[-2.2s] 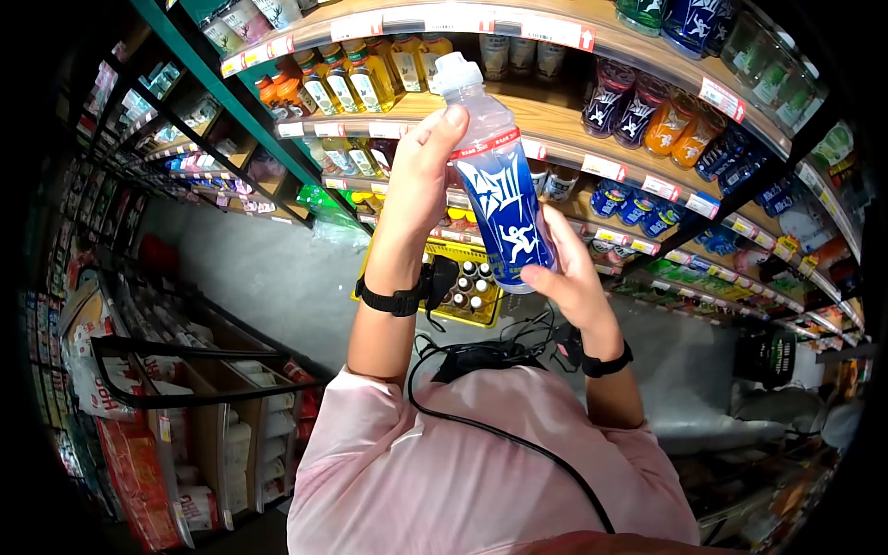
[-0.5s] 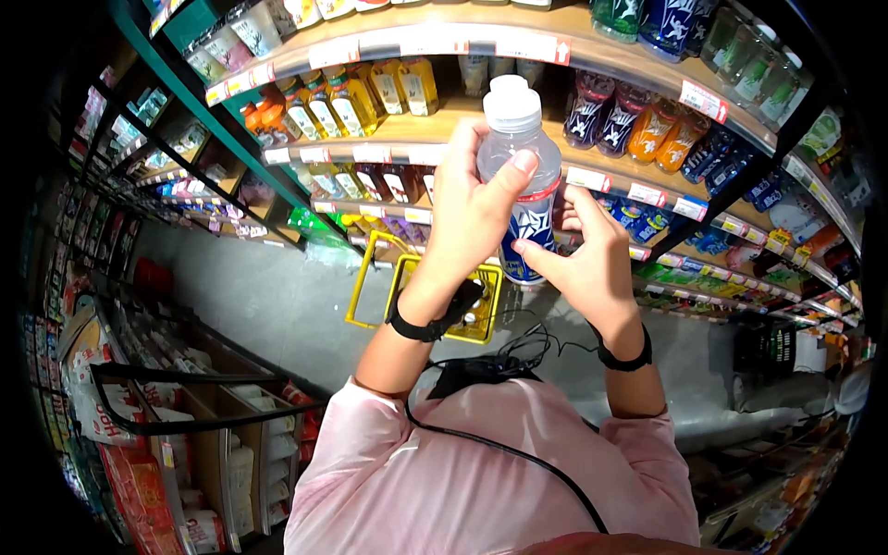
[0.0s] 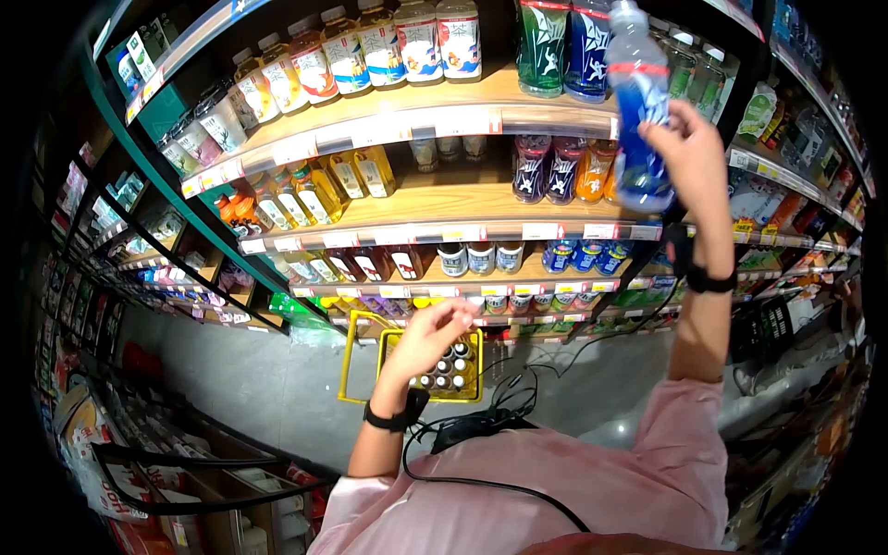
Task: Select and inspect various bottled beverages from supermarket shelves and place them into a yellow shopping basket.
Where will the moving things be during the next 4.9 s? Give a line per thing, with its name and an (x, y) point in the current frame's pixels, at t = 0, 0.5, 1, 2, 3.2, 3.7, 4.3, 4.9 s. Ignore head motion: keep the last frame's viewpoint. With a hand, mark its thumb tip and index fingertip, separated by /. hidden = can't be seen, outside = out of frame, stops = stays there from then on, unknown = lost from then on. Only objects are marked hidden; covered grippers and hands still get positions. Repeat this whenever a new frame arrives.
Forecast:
blue-label sports drink bottle: (640, 111) (644, 46) (635, 53) stops
pale tea bottle with red-trimmed label: (459, 39) (459, 39) (459, 39) (459, 39) (302, 265) (305, 271) (309, 278) (317, 281)
left hand: (475, 306)/(483, 298) (443, 336)/(451, 336) (437, 341)/(447, 342) (402, 393)/(400, 403) (287, 288)/(294, 263) (276, 236)/(312, 227) (263, 227)/(311, 227) (268, 228)/(321, 228)
right hand: (629, 140)/(635, 121) (635, 40)/(664, 48) (622, 47)/(655, 42) (453, 49)/(460, 58) (305, 307)/(326, 212) (327, 323)/(339, 255) (345, 335)/(349, 274) (353, 337)/(356, 275)

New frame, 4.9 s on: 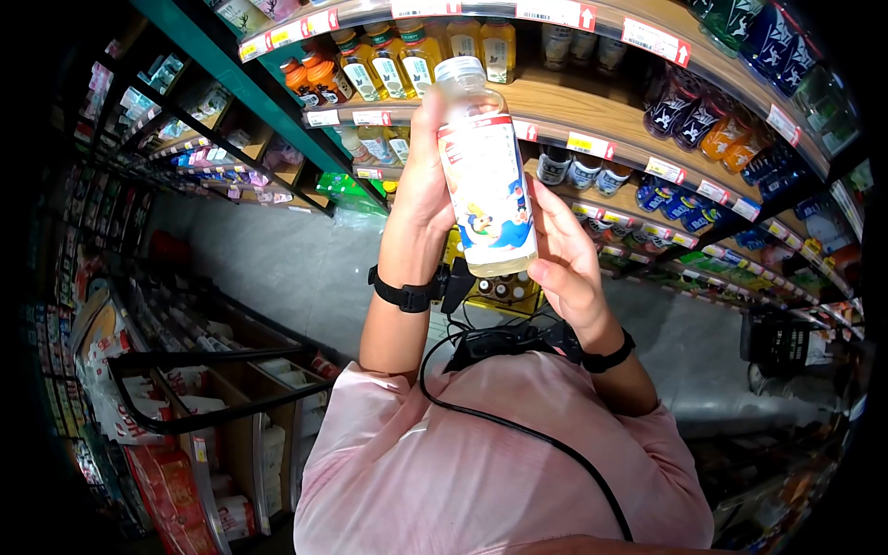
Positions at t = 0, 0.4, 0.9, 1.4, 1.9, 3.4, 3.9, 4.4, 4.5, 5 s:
pale tea bottle with red-trimmed label: (486, 172) (490, 173) (524, 168) (684, 17) outside outside outside outside outside outside
left hand: (412, 86)/(495, 103) (422, 88)/(504, 105) (498, 111)/(524, 108) (485, 239)/(484, 243) (416, 302)/(419, 304) (443, 325)/(445, 328) (444, 327)/(446, 329) (445, 328)/(448, 329) (446, 332)/(448, 332) (445, 335)/(448, 334)
right hand: (535, 259)/(528, 174) (535, 264)/(534, 176) (515, 231)/(539, 164) (650, 54)/(665, 26) outside outside outside outside unknown

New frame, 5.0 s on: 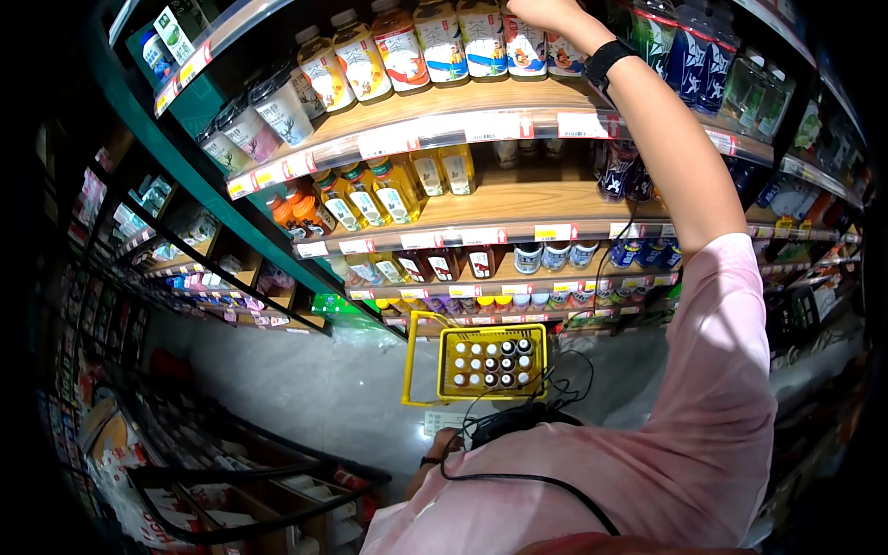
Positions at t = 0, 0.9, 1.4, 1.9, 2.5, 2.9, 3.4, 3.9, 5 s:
pale tea bottle with red-trimmed label: (526, 39) (552, 194) (544, 213) (539, 215) (532, 221) (528, 199) (542, 36) (525, 38) (529, 49)
left hand: (462, 431)/(464, 430) (468, 276)/(541, 252) (490, 268)/(574, 258) (488, 268)/(567, 261) (483, 266)/(548, 258) (499, 305)/(514, 296) (459, 415)/(455, 409) (469, 440)/(467, 439) (470, 439)/(468, 441)
right hand: outside (514, 94)/(510, 70) (511, 127)/(517, 109) (510, 130)/(514, 108) (524, 168)/(521, 132) (527, 152)/(520, 129) outside outside outside

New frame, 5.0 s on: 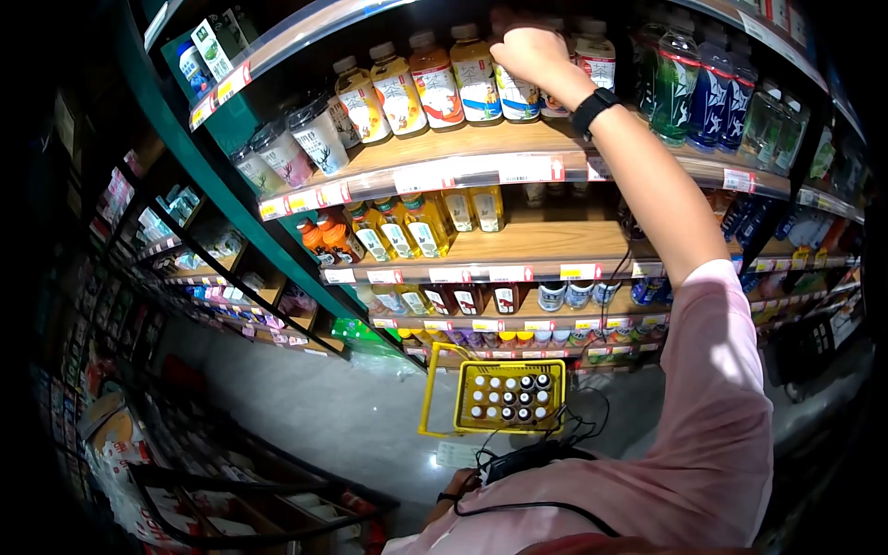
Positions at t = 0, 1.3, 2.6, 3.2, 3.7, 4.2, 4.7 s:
yellow tea bottle with blue-striped label: (518, 83) (583, 327) (584, 325) (594, 377) (572, 136) (520, 77) (514, 74)
left hand: (483, 471)/(482, 473) (550, 360)/(616, 342) (551, 359)/(598, 323) (582, 410)/(591, 368) (493, 410)/(501, 415) (466, 490)/(467, 494) (471, 471)/(477, 475)
right hand: (500, 36)/(503, 21) (643, 309)/(631, 250) (647, 391)/(638, 320) (639, 377)/(635, 310) (607, 110)/(602, 87) (517, 24)/(531, 18) (511, 33)/(507, 30)

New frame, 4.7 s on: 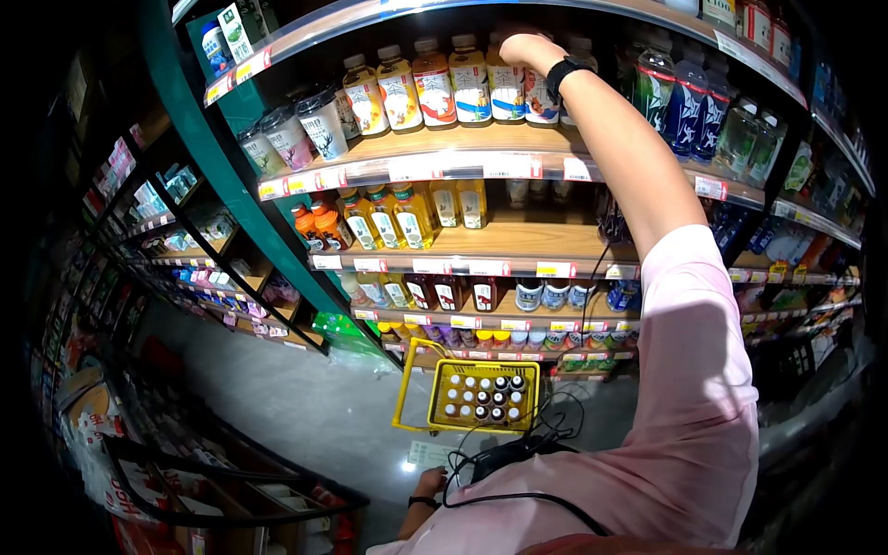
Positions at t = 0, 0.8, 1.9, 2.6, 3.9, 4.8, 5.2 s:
yellow tea bottle with blue-striped label: (470, 82) (470, 82) (541, 148) (569, 229) (585, 222) (553, 140) (467, 87)
left hand: (443, 464)/(448, 469) (451, 477)/(451, 473) (439, 371)/(449, 377) (523, 266)/(583, 265) (535, 256)/(600, 263) (484, 377)/(472, 372) (417, 439)/(421, 445)
right hand: (507, 47)/(503, 44) (484, 39)/(490, 33) (534, 109)/(542, 72) (609, 216)/(601, 164) (620, 248)/(624, 171) (608, 125)/(602, 108) (483, 46)/(494, 39)

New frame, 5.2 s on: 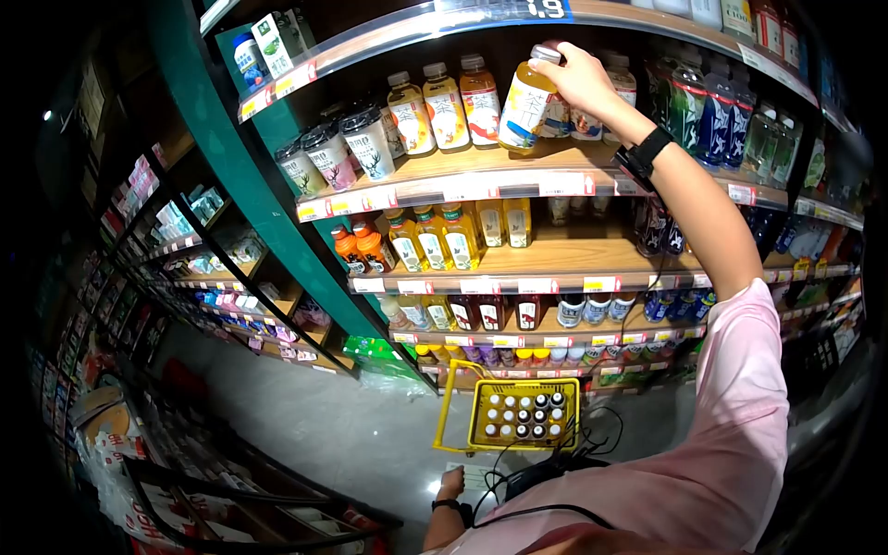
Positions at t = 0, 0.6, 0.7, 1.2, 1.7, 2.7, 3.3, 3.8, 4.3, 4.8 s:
yellow tea bottle with blue-striped label: (529, 101) (505, 103) (506, 106) (511, 100) (509, 99) (561, 146) stops
amber tea bottle with red and white label: (480, 101) (480, 101) (480, 101) (480, 101) (480, 101) (479, 110) (574, 147) (608, 296) stops
left hand: (463, 458)/(467, 464) (478, 492)/(479, 491) (479, 490)/(478, 489) (481, 484)/(484, 492) (481, 482)/(484, 484) (477, 488)/(481, 487) (496, 387)/(516, 395) (574, 338)/(633, 319) (586, 332)/(650, 314) (586, 332)/(650, 314)
right hand: (536, 60)/(541, 54) (506, 64)/(517, 69) (509, 65)/(515, 66) (498, 58)/(502, 56) (497, 62)/(493, 57) (461, 75)/(463, 66) (591, 94)/(585, 68) (648, 231)/(630, 205) (660, 236)/(629, 204) (664, 234)/(631, 203)

